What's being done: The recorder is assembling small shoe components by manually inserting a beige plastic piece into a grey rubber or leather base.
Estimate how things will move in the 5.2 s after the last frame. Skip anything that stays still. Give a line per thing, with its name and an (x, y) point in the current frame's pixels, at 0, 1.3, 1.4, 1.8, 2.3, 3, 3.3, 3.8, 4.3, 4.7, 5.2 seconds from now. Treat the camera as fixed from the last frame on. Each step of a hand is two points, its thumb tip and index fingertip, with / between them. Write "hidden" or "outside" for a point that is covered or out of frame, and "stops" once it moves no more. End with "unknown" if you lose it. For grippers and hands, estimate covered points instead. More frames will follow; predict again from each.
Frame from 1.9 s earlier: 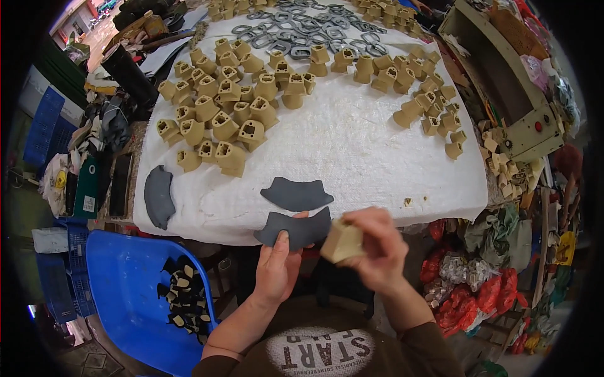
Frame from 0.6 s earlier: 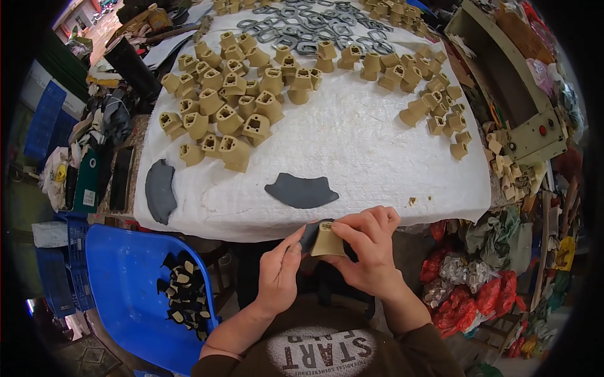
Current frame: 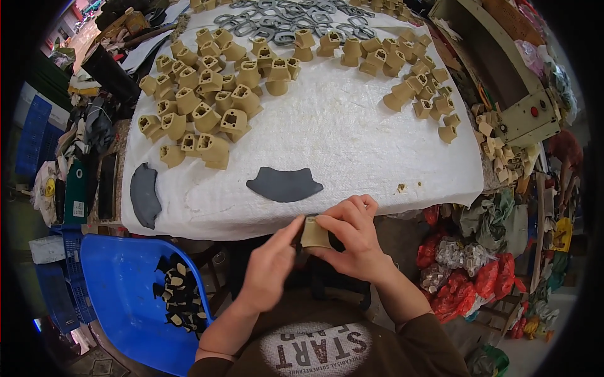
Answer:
beige plastic heel block: (315, 234) (314, 252) (316, 251) (288, 240) (298, 242) (305, 251) (305, 245) (286, 243) (286, 243) (289, 244) (279, 249)
grey leather heel cover: (301, 232) (300, 245) (301, 245) (302, 230) (312, 240) (321, 246) (320, 242) (292, 241) (286, 237) (297, 244) (286, 249)
left hand: (293, 246)/(298, 217) (322, 271)/(308, 263) (324, 277)/(308, 262) (294, 255)/(297, 235) (303, 251)/(294, 233) (300, 254)/(308, 217) (305, 249)/(306, 216) (270, 225)/(301, 222) (274, 233)/(293, 223) (285, 242)/(292, 223) (272, 237)/(291, 220)
right hand: (316, 248)/(318, 223) (312, 272)/(312, 240) (313, 270)/(312, 240) (313, 300)/(311, 243) (317, 245)/(315, 242) (324, 250)/(317, 215) (315, 260)/(304, 220) (302, 255)/(295, 244) (294, 262)/(299, 254) (299, 270)/(290, 236) (290, 266)/(277, 232)

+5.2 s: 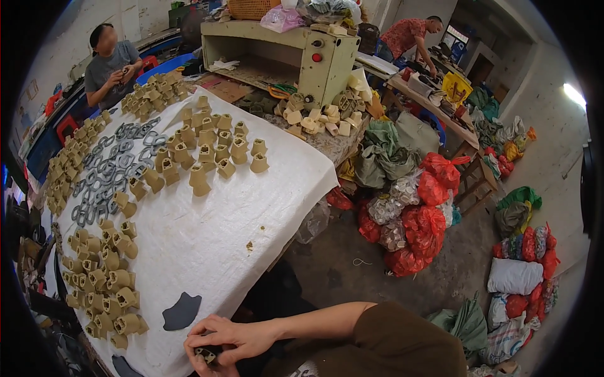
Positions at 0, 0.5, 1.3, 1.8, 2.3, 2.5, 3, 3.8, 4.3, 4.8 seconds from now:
beige plastic heel block: (205, 355) (220, 355) (206, 355) (197, 346) (202, 332) (200, 346) (224, 353) (215, 354) (193, 367) hidden
grey leather heel cover: (210, 352) (217, 352) (204, 353) (192, 344) (197, 333) (196, 347) (221, 347) (206, 349) (191, 364) hidden
left hand: (194, 352)/(199, 333) (201, 347)/(207, 329) (193, 350)/(200, 334) (197, 348)/(181, 332) (200, 345)/(186, 326) (202, 346)/(193, 327) (224, 355)/(211, 333) (196, 353)/(201, 332) (174, 372)/(185, 355) outside
right hand: (222, 360)/(191, 348) (202, 339)/(202, 346) (208, 347)/(194, 347) (207, 342)/(188, 328) (212, 328)/(192, 316) (213, 345)/(186, 327) (200, 335)/(198, 334) (211, 344)/(197, 345) (204, 349)/(187, 337) (199, 317)/(192, 312)

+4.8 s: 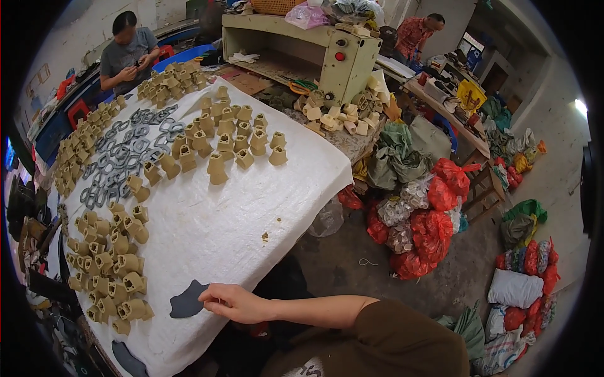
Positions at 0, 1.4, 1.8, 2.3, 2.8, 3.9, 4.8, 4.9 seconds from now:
grey leather heel cover: (190, 300) (181, 309) (182, 307) (183, 310) (158, 299) (190, 336) (196, 341) (198, 342)
beige plastic heel block: (216, 165) (216, 165) (216, 165) (192, 210) (183, 264) (213, 331) stops
beige plastic heel block: (218, 177) (218, 177) (218, 177) (191, 227) (184, 273) stops
left hand: outside (196, 327)/(198, 312) (179, 313)/(184, 295) (180, 316)/(188, 297) (159, 308)/(163, 279) (194, 342)/(191, 319) (209, 344)/(205, 319) (211, 346)/(206, 321)
right hand: (208, 306)/(202, 301) (201, 297)/(198, 297) (220, 188)/(224, 158) (191, 231)/(192, 197) (193, 271)/(184, 247) (233, 338)/(205, 308) (233, 345)/(207, 326) (234, 341)/(208, 323)

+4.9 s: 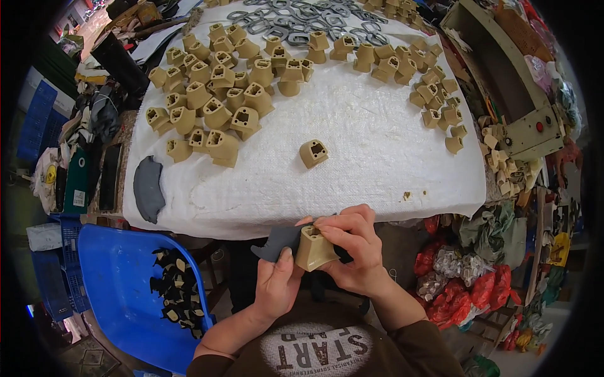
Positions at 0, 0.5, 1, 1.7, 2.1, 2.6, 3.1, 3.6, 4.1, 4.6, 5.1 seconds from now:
grey leather heel cover: (286, 240) (297, 234) (311, 221) (304, 246) (310, 252) (308, 254) (315, 238) (316, 243) (312, 246) (318, 241) (316, 240)
beige plastic heel block: (314, 248) (315, 239) (321, 234) (318, 252) (327, 248) (325, 253) (304, 249) (304, 245) (302, 249) (312, 251) (309, 250)
left hand: (288, 251)/(301, 221) (287, 244)/(300, 220) (310, 253)/(304, 216) (316, 256)/(327, 242) (311, 265)/(308, 254) (315, 272)/(308, 236) (306, 257)/(303, 227) (314, 251)/(301, 235) (294, 241)/(305, 222) (307, 244)/(307, 210) (298, 229)/(326, 222)
right hand: (312, 263)/(321, 231) (314, 254)/(321, 232) (320, 249)/(321, 229) (315, 274)/(317, 246) (317, 270)/(324, 237) (321, 270)/(320, 247) (322, 255)/(328, 231) (321, 252)/(316, 238) (328, 253)/(325, 225) (318, 262)/(309, 216) (318, 258)/(317, 249)

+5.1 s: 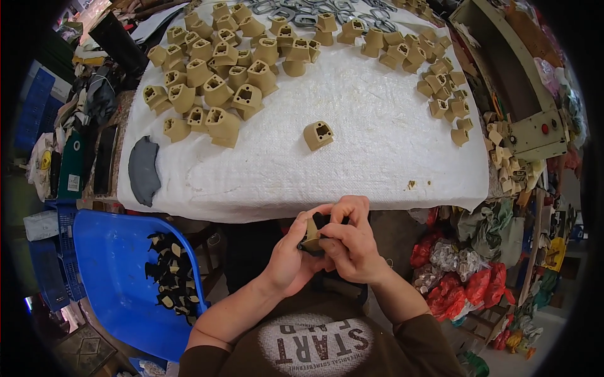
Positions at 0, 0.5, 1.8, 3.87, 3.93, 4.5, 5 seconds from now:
grey leather heel cover: (319, 226) (320, 240) (320, 253) (312, 249) (311, 249) (310, 227) (193, 235)
beige plastic heel block: (312, 237) (328, 242) (327, 258) (325, 255) (323, 257) (312, 243) (200, 239)
left hand: (300, 214)/(330, 207) (319, 258)/(313, 194) (327, 269)/(334, 232) (315, 259)/(324, 224) (316, 260)/(326, 229) (306, 231)/(313, 212) (202, 236)/(194, 220)
right hand: (320, 245)/(320, 236) (326, 270)/(316, 227) (319, 230)/(324, 245) (323, 231)/(317, 242) (322, 239)/(319, 248) (322, 234)/(306, 213) (357, 284)/(361, 287)

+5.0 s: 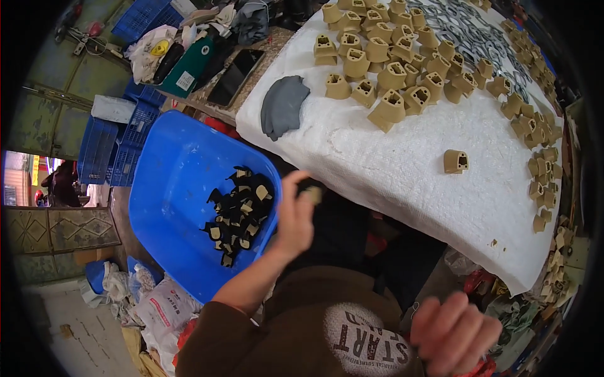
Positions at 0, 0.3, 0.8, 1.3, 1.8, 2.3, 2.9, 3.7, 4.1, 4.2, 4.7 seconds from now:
grey leather heel cover: (307, 188) (242, 198) hidden hidden hidden hidden hidden hidden hidden hidden hidden
beige plastic heel block: (311, 194) (243, 201) hidden hidden hidden hidden hidden hidden hidden hidden hidden
beige plastic heel block: (456, 161) (456, 161) (456, 161) (456, 161) (456, 161) (456, 161) (456, 161) (456, 144) (474, 205) (455, 235) (437, 247)
stack of grey leather covers: (283, 106) (283, 106) (289, 102) (342, 128) (409, 176) (402, 173) (415, 178) (423, 174) stops
grey leather heel cover: hidden hidden hidden hidden hidden (406, 167) (453, 172) (412, 187) (411, 198) (412, 204) (417, 215)
left hand: (316, 192)/(314, 174) (254, 203)/(247, 189) (282, 103)/(268, 88) (345, 129)/(338, 103) (380, 185)/(373, 155) (371, 194)/(377, 183) (399, 210)/(418, 193) (394, 168)/(415, 170) (400, 188)/(418, 186) (405, 196)/(422, 191) (414, 218)/(432, 208)
right hand: (454, 295)/(452, 300) outside outside (410, 252)/(444, 217) (424, 193)/(437, 176) (417, 192)/(422, 188) (455, 196)/(459, 194) (450, 160)/(457, 132) (455, 219)/(484, 188) (434, 247)/(471, 218) (413, 259)/(450, 242)

